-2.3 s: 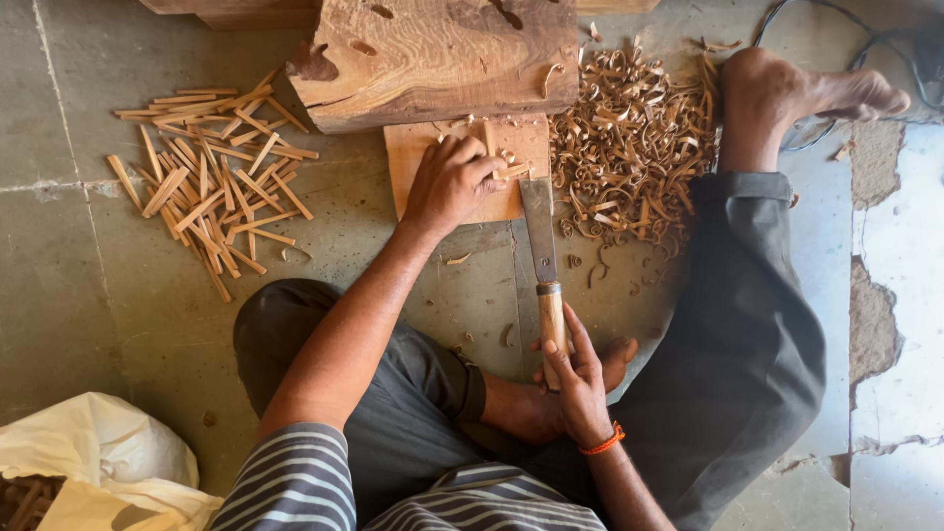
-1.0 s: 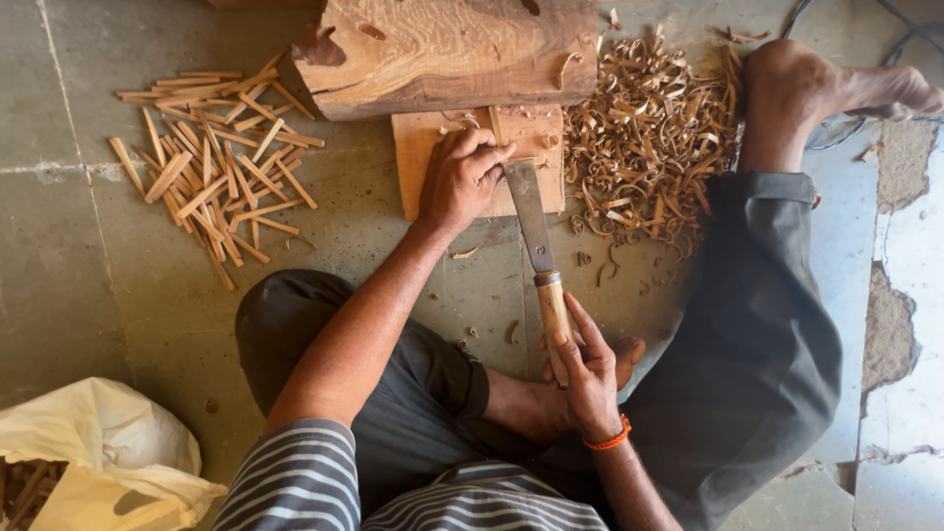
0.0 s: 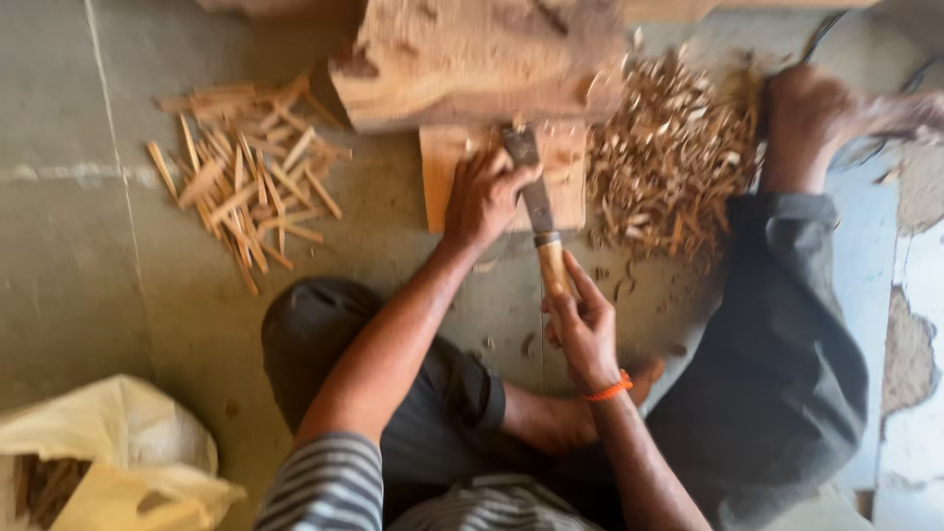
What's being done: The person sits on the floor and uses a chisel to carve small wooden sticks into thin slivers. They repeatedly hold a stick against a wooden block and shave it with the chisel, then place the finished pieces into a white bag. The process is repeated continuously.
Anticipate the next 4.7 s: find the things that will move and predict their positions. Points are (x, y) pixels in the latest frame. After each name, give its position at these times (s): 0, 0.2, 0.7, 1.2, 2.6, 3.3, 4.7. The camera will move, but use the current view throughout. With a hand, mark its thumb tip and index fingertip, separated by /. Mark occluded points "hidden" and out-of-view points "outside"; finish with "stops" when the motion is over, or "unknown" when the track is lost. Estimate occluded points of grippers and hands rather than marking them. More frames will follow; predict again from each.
wood-handled chisel: (546, 233) (542, 228) (595, 281) (562, 280) (590, 274) (581, 290) (568, 277)
thin wooden stick: (520, 132) (519, 128) (527, 145) (517, 145) (544, 150) (521, 145) (519, 140)
left hand: (517, 182)/(537, 174) (518, 180)/(535, 168) (531, 183)/(533, 171) (512, 178)/(525, 148) (529, 186)/(535, 172) (531, 192)/(534, 168) (512, 173)/(520, 184)
right hand: (556, 298)/(566, 262) (556, 286)/(561, 251) (601, 345)/(612, 306) (572, 344)/(583, 305) (598, 336)/(601, 300) (585, 354)/(599, 314) (571, 336)/(579, 303)

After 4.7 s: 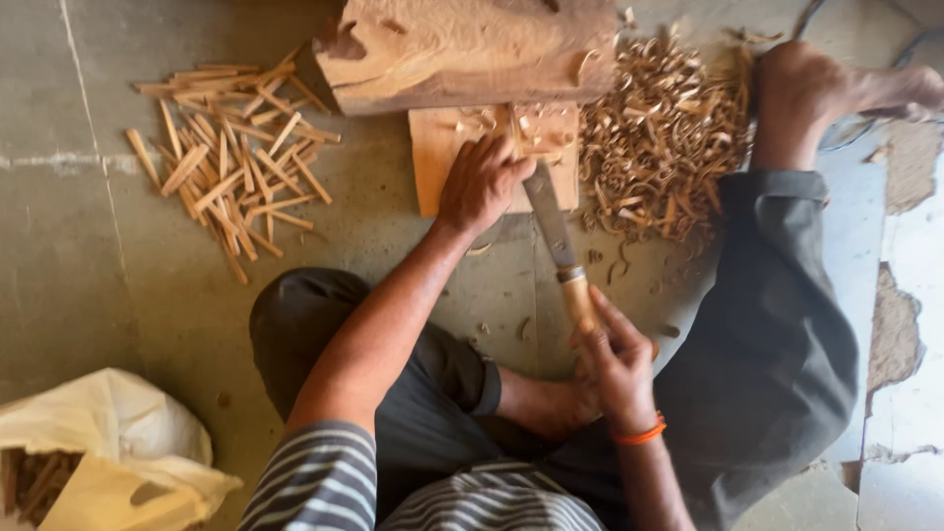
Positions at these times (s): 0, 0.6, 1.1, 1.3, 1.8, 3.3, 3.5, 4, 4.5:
wood-handled chisel: (568, 270) (542, 268) (544, 270) (549, 269) (542, 233) (590, 246) (572, 250) (600, 270) (550, 280)
left hand: (509, 164)/(518, 176) (514, 170)/(524, 178) (509, 168)/(525, 175) (513, 172)/(525, 174) (522, 170)/(536, 157) (513, 176)/(522, 162) (509, 170)/(524, 155) (521, 175)/(515, 159) (514, 170)/(522, 171)
right hand: (571, 331)/(580, 297) (545, 324)/(557, 290) (545, 326)/(558, 290) (552, 319)/(560, 285) (548, 288)/(552, 257) (582, 311)/(606, 272) (570, 308)/(589, 268) (611, 332)/(623, 296) (562, 342)/(573, 307)

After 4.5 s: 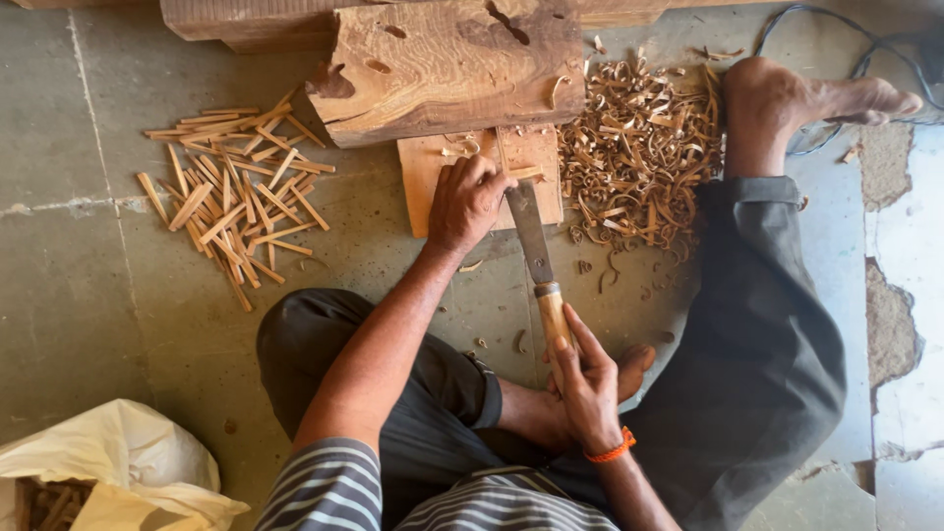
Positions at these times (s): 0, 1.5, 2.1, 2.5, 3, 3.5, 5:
wood-handled chisel: (546, 285) (543, 275) (577, 248) (561, 277) (533, 248) (581, 266) (559, 290)
left hand: (503, 184)/(510, 184) (495, 180)/(512, 180) (504, 191)/(505, 168) (509, 191)/(502, 174) (503, 190)/(510, 181) (506, 178)/(497, 168) (508, 200)/(505, 167)
right hand: (561, 344)/(570, 310) (551, 319)/(562, 284) (580, 307)/(583, 273) (570, 336)/(579, 301) (538, 306)/(554, 271) (583, 333)/(591, 295) (566, 349)/(579, 313)

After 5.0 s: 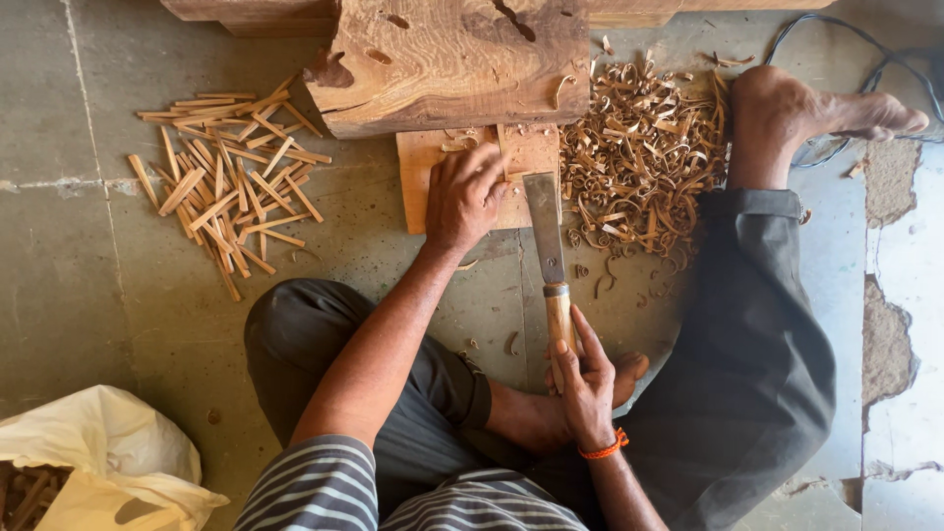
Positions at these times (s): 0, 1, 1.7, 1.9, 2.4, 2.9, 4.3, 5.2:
wood-handled chisel: (555, 285) (525, 238) (558, 273) (551, 278) (529, 257) (527, 240) (522, 225) (551, 298)
thin wooden stick: (503, 148) hidden (500, 147) (498, 148) (502, 144) (504, 133) hidden (485, 139)
left hand: (507, 189)/(506, 154) (499, 184)/(515, 175) (511, 184)/(506, 172) (507, 187)/(504, 160) (505, 180)/(509, 173) (501, 182)/(512, 174) (500, 179)/(505, 172) (466, 150)/(465, 138)
right hand: (558, 346)/(574, 309) (529, 289)/(540, 257) (563, 334)/(574, 297) (554, 337)/(568, 301) (532, 304)/(545, 268) (534, 300)/(547, 268) (532, 287)/(544, 250) (561, 353)/(566, 319)

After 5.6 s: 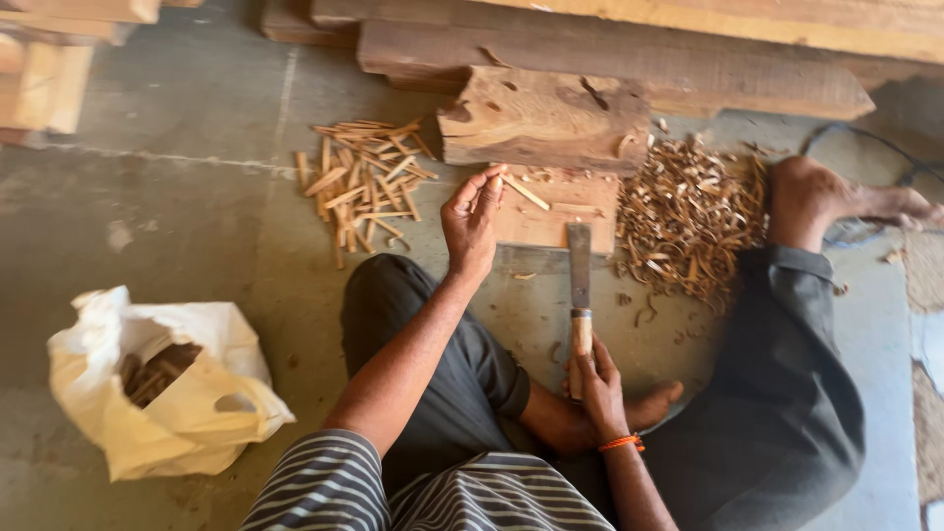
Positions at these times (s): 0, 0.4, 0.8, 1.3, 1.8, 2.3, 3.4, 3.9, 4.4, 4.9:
wood-handled chisel: (580, 310) (577, 310) (575, 316) (570, 314) (566, 307) (609, 283) stops
thin wooden stick: (524, 192) (388, 189) (277, 186) stops
white plastic bag: (165, 383) (165, 383) (165, 383) (165, 383) (165, 383) (209, 392) (233, 403) (236, 410) (190, 408) (190, 408)
bunch of wooden sticks: hidden hidden hidden hidden hidden hidden hidden hidden (187, 349) (298, 420)
left hand: (495, 184)/(501, 170) (381, 189)/(379, 179) (600, 178)/(597, 157) (654, 205)/(630, 208) (676, 235)/(707, 222) (195, 363)/(191, 347) (257, 395)/(252, 363) (251, 393)/(238, 378) (160, 392)/(151, 358) (288, 438)/(306, 422)
right hand: (584, 355)/(586, 332) (583, 351)/(585, 332) (582, 356)/(584, 336) (590, 358)/(591, 337) (577, 350)/(576, 337) (614, 324)/(629, 305) (621, 320)/(635, 299) (625, 319)/(644, 299) (623, 317)/(642, 293) (636, 320)/(652, 299)

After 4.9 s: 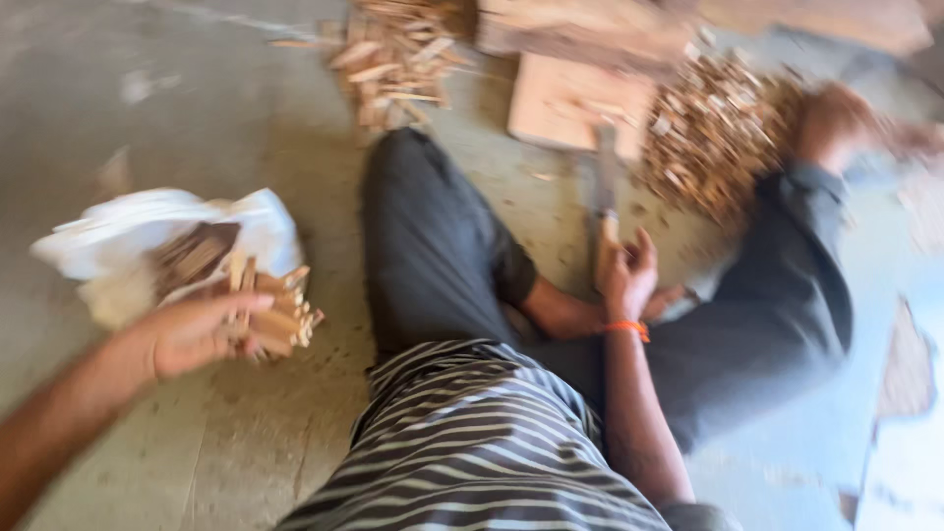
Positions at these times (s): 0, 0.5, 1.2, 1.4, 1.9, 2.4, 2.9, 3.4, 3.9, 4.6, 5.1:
wood-handled chisel: (606, 211) (573, 200) (573, 200) (573, 200) (605, 210) (600, 208) (600, 209) (601, 212) (601, 218) (630, 198) (612, 197)
bunch of wooden sticks: (273, 310) (529, 184) (531, 208) stops
thin wooden stick: hidden hidden hidden hidden hidden hidden hidden hidden (576, 120) (575, 69) (572, 76)
left hand: (267, 301)/(286, 295) (537, 186)/(542, 156) (320, 270)/(308, 238) (305, 269)/(313, 254) (523, 167)/(531, 138) (507, 142)/(511, 136) (526, 175)/(527, 158) (565, 221)/(552, 221) (570, 101)/(572, 92) (576, 103)/(574, 91) (576, 109)/(573, 86)
right hand: (622, 245)/(640, 227) (616, 240)/(630, 225) (583, 229)/(597, 211) (578, 227)/(590, 213) (587, 228)/(594, 212) (606, 228)/(619, 213) (602, 235)/(621, 213) (606, 236)/(627, 213) (605, 238)/(623, 219) (618, 198)/(625, 189) (608, 209)/(623, 190)

